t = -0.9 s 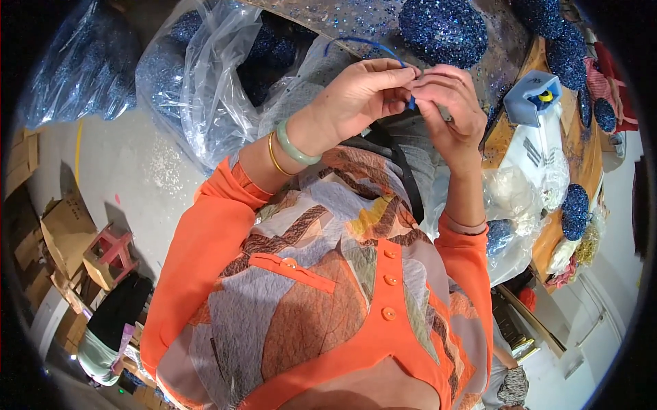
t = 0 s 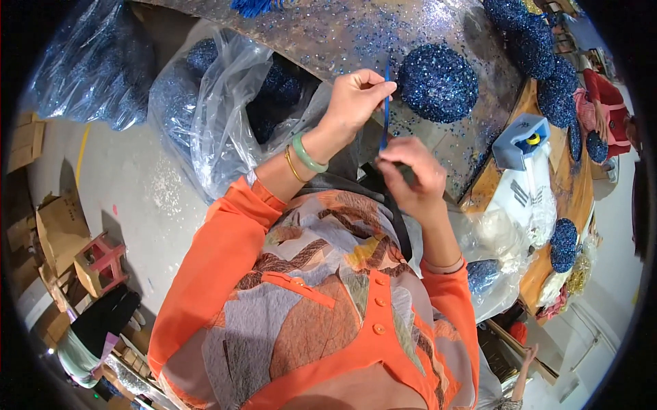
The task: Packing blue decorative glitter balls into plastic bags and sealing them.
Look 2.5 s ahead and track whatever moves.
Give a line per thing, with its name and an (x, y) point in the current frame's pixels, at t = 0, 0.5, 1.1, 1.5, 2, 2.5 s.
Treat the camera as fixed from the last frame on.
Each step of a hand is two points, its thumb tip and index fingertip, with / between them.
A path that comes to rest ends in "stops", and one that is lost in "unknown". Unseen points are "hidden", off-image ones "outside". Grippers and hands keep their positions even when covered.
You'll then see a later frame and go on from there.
thin blue ribbon: (386, 115) (402, 127) (403, 133) (407, 129) (426, 110) (425, 112)
left hand: (393, 82)/(391, 89) (408, 120)/(408, 124) (406, 133)/(402, 137) (405, 95)/(427, 118) (419, 115)/(425, 117) (417, 116)/(422, 115)
right hand: (383, 162)/(386, 154) (417, 108)/(416, 101) (418, 113)/(418, 106) (426, 114)/(427, 108) (433, 113)/(435, 106) (434, 114)/(436, 106)

